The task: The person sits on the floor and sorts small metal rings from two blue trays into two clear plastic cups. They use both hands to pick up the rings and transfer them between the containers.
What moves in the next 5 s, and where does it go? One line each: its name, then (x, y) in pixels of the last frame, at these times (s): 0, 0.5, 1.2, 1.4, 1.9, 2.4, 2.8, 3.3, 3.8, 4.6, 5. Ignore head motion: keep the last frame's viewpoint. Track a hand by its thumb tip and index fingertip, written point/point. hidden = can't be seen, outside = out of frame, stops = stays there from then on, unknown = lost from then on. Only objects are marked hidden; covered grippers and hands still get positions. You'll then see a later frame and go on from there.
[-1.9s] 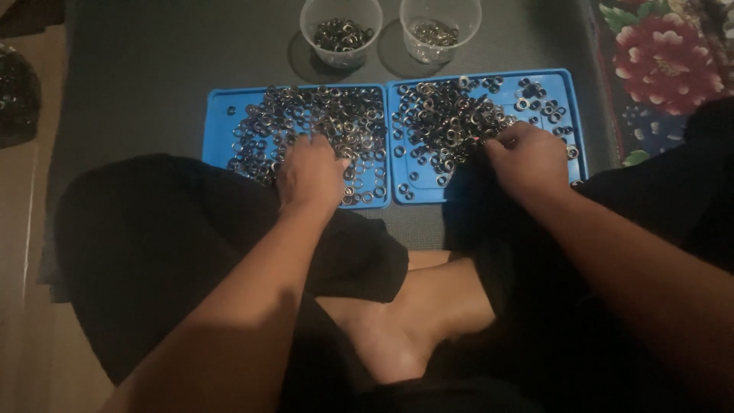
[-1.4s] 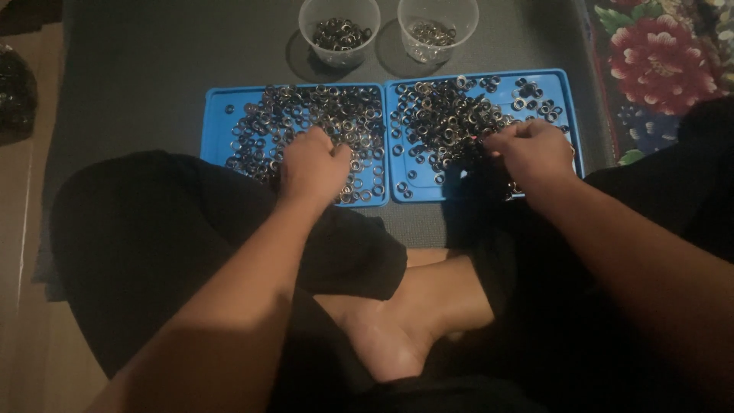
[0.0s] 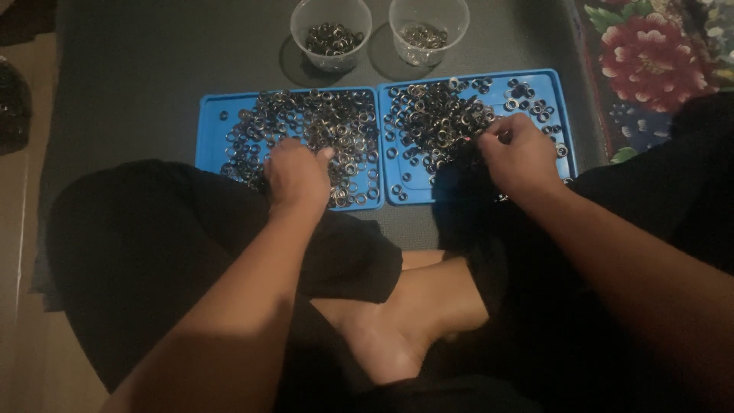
bunch of dark metal rings: (503, 137) (500, 138) (494, 140) (492, 144) (488, 141) (487, 145) (486, 148) (485, 153) (485, 150) stops
left hand: (324, 150)/(298, 153) (321, 151)/(309, 158) (325, 158)/(315, 155) (326, 157)/(319, 150) (337, 146)/(328, 155) (316, 144)/(324, 151) (332, 162)/(327, 154) (321, 140)/(310, 146) (325, 154)/(314, 150) (316, 135)/(317, 144) (360, 177)/(343, 173)
right hand: (487, 134)/(493, 133) (479, 154)/(488, 157) (479, 149)/(490, 145) (480, 152)/(488, 141) (481, 140)/(479, 140) (473, 161)/(477, 153) (484, 137)/(492, 137) (480, 134)/(488, 134) (481, 132)/(488, 131) (482, 137)/(488, 138) (459, 172)/(464, 167)

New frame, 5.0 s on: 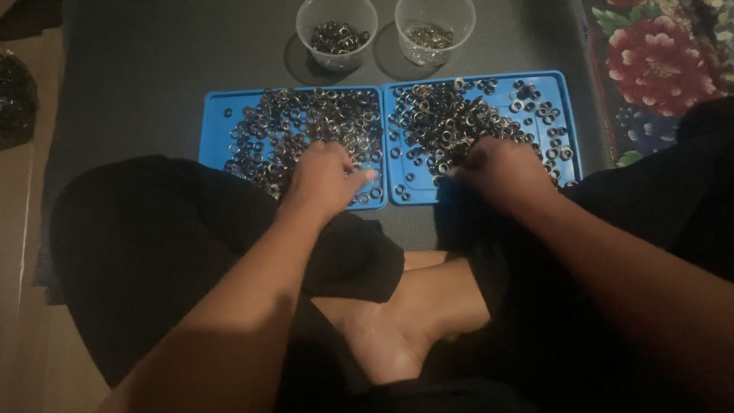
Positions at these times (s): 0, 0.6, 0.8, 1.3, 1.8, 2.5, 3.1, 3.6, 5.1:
bunch of silver metal rings: (320, 145) (327, 147) hidden hidden hidden (320, 137) (298, 139) hidden hidden
bunch of dark metal rings: (492, 145) (492, 139) hidden hidden hidden (509, 142) (505, 145) (502, 147) (484, 150)
left hand: (365, 176)/(348, 172) (334, 145)/(332, 153) (338, 154)/(329, 157) (333, 156)/(341, 162) (360, 167)/(344, 156) (323, 141)/(308, 134) (305, 142)/(293, 147) (306, 142)/(296, 146) (328, 134)/(332, 162)
right hand: (465, 172)/(470, 167) (467, 143)/(479, 139) (485, 122)/(491, 141) (484, 126)/(499, 133) (463, 177)/(471, 173) (494, 142)/(502, 142) (493, 144)/(497, 144) (492, 129)/(495, 139) (476, 159)/(475, 150)

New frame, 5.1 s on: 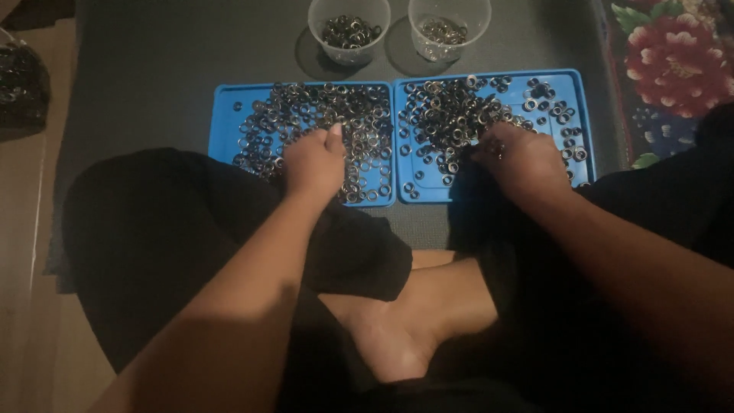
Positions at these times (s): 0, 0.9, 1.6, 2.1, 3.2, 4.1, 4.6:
bunch of silver metal rings: hidden (327, 144) (324, 142) (366, 148) hidden (324, 142) (314, 131)
bunch of dark metal rings: (494, 148) (513, 149) (507, 141) (511, 145) (490, 149) (484, 155) (480, 158)
left hand: (336, 129)/(339, 157) (327, 144)/(328, 137) (334, 140)/(327, 141) (372, 162)/(366, 148) (333, 131)/(338, 134) (332, 147)/(320, 147) (324, 131)/(316, 134)
right hand: (485, 156)/(484, 147) (527, 129)/(511, 134) (489, 142)/(497, 143) (506, 121)/(497, 138) (481, 153)/(483, 147) (485, 127)/(492, 138) (470, 172)/(471, 164)

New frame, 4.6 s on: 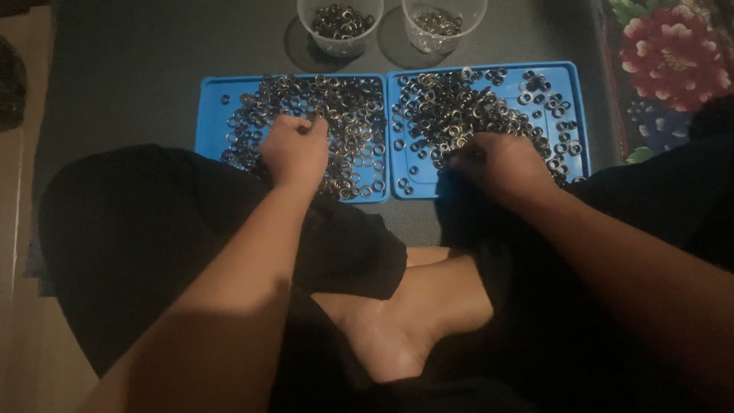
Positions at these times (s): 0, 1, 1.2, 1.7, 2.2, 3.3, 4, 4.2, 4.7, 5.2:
bunch of silver metal rings: (306, 126) (330, 145) (335, 147) (331, 144) (337, 82) hidden hidden hidden hidden hidden
bunch of dark metal rings: (474, 153) (483, 143) (466, 149) hidden hidden (350, 14) hidden hidden hidden hidden
left hand: (317, 127)/(309, 130) (339, 151)/(321, 150) (336, 156)/(328, 153) (349, 147)/(326, 146) (345, 93)/(335, 88) (310, 116)/(308, 107) (332, 144)/(332, 143) (335, 151)/(331, 144) (330, 147)/(327, 148) (336, 140)/(329, 140)
right hand: (463, 167)/(465, 158) (469, 150)/(473, 143) (460, 162)/(451, 151) (464, 163)/(460, 150) (461, 153)/(464, 145) (348, 25)/(339, 13) (511, 138)/(502, 130) (510, 141)/(500, 138) (498, 148)/(491, 140) (499, 142)/(502, 133)

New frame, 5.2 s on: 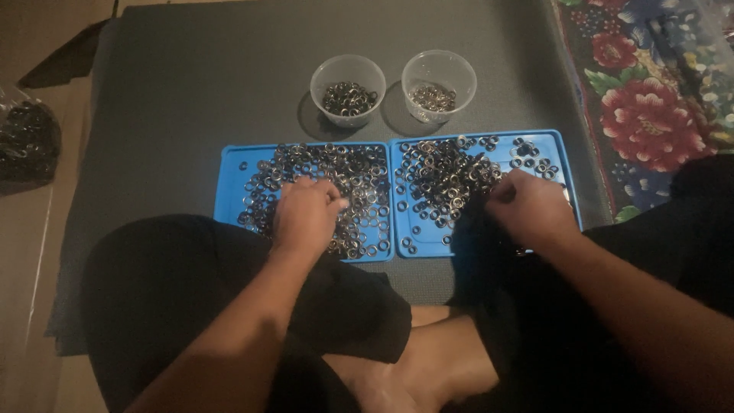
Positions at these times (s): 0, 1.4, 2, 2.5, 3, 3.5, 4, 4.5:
bunch of silver metal rings: hidden hidden (302, 181) (309, 185) (296, 180) (322, 183) (341, 202) (332, 192)
left hand: (341, 203)/(334, 202) (338, 207)/(331, 208) (294, 184)/(301, 177) (323, 186)/(307, 179) (303, 167)/(299, 174) (320, 172)/(320, 167) (363, 212)/(341, 203) (351, 190)/(338, 195)
right hand: (496, 206)/(499, 196) (493, 209)/(495, 203) (493, 185)/(507, 185) (492, 198)/(494, 190) (494, 186)/(501, 183) (515, 173)/(501, 173) (482, 196)/(486, 189) (494, 196)/(489, 186)

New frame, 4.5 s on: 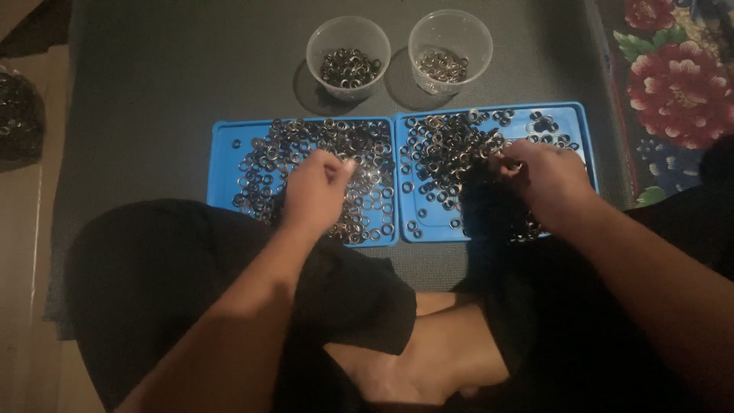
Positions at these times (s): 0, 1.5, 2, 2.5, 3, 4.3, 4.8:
bunch of silver metal rings: (334, 171) hidden (351, 173) (354, 173) (356, 173) (370, 161) (341, 174)
bunch of dark metal rings: (508, 166) (495, 175) (467, 165) (466, 166) (463, 167) (504, 178) (445, 146)
left hand: (354, 168)/(340, 174) (372, 185)/(370, 180) (365, 172)/(353, 170) (368, 179)/(358, 180) (373, 170)/(362, 175) (377, 169)/(368, 161) (352, 164)/(352, 165)
right hand: (505, 172)/(500, 162) (486, 159)/(480, 151) (446, 175)/(459, 167) (454, 170)/(459, 165) (446, 177)/(453, 170) (505, 162)/(493, 163) (435, 159)/(433, 145)

